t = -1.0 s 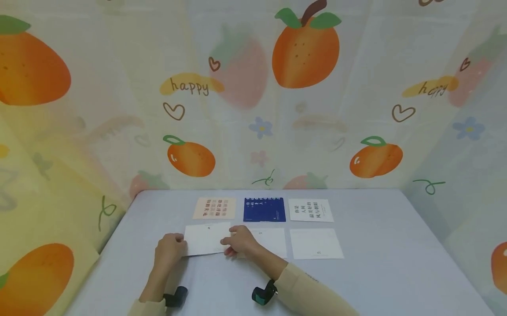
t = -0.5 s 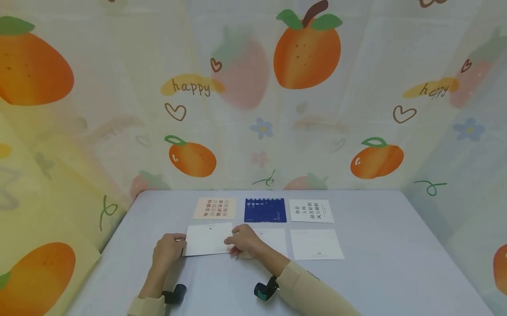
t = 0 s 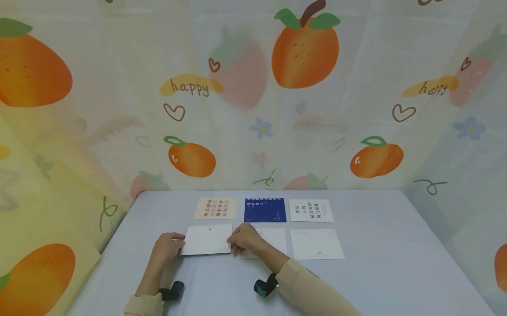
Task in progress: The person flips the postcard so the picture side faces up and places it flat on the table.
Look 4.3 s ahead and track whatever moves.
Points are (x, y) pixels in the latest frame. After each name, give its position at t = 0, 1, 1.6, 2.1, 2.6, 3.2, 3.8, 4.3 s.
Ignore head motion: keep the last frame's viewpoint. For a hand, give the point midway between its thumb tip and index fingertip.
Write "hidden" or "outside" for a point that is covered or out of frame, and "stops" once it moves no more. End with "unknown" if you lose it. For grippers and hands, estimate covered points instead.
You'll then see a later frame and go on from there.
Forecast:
blue postcard with large white characters: (208, 239) (207, 240) (208, 237) (210, 232) stops
left hand: (180, 240) (178, 241) (177, 238) (179, 234) (180, 231) (180, 229) (178, 228) (182, 227)
right hand: (224, 243) (227, 238) (228, 234) (229, 230) (229, 227) stops

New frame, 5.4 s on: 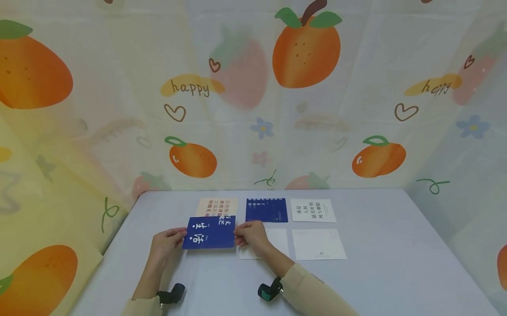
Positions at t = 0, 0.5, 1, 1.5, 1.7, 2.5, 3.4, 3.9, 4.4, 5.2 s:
left hand: (181, 230) (183, 235) (185, 238) (184, 237) (186, 234) (217, 234) (238, 241) stops
right hand: (230, 231) (230, 236) (229, 239) (233, 234) (236, 231) (263, 228) (280, 236) (281, 236) (281, 235) (282, 241)

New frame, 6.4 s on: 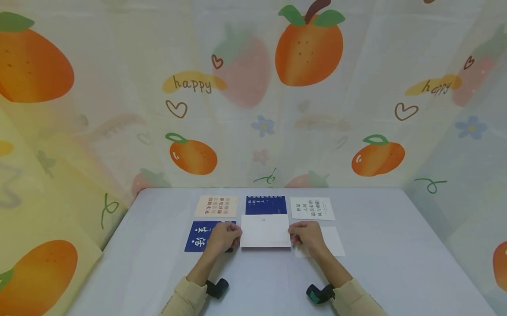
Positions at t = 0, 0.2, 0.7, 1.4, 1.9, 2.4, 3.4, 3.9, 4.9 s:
left hand: (237, 231) (237, 229) (237, 227) (238, 225) (236, 222) (237, 222) (239, 233) (239, 238) (248, 232)
right hand: (284, 229) (285, 227) (286, 226) (285, 223) (286, 222) (286, 224) (286, 232) (283, 236) (296, 231)

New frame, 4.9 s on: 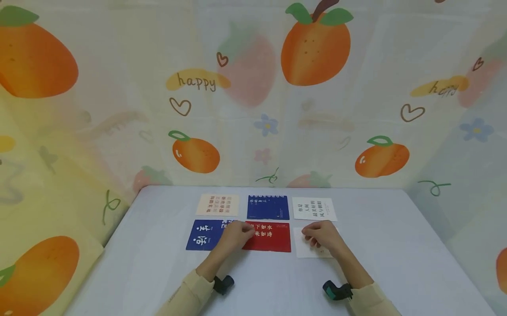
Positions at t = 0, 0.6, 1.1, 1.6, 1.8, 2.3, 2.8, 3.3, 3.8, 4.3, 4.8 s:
cream postcard with red characters: (320, 242) (320, 242) (320, 242) (319, 242) (319, 241) (319, 239) (320, 239) (319, 238) (320, 237) (322, 234) (322, 230)
left hand: (250, 232) (278, 231) (288, 239) (293, 241) (294, 240) (293, 234) (292, 236) (291, 235) (291, 236) (293, 230) (293, 226)
right hand: (298, 231) (323, 229) (337, 234) (335, 236) (336, 236) (336, 240) (336, 239) (337, 239) (339, 238) (341, 233) (342, 229)

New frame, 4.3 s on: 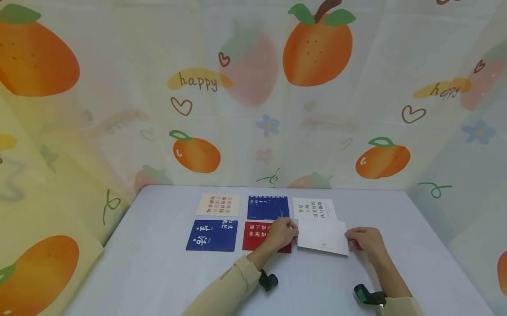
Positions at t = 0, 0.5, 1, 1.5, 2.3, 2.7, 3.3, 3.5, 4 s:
cream postcard with red characters: (322, 235) (323, 231) (324, 227) (323, 225) (322, 227) (321, 228) (319, 228) (320, 230) (322, 235)
left hand: (293, 231) (293, 227) (294, 226) (293, 224) (292, 221) (291, 222) (289, 225) (290, 226) (293, 235)
right hand: (342, 234) (342, 230) (343, 226) (344, 219) (340, 224) (339, 230) (337, 230) (338, 231) (341, 237)

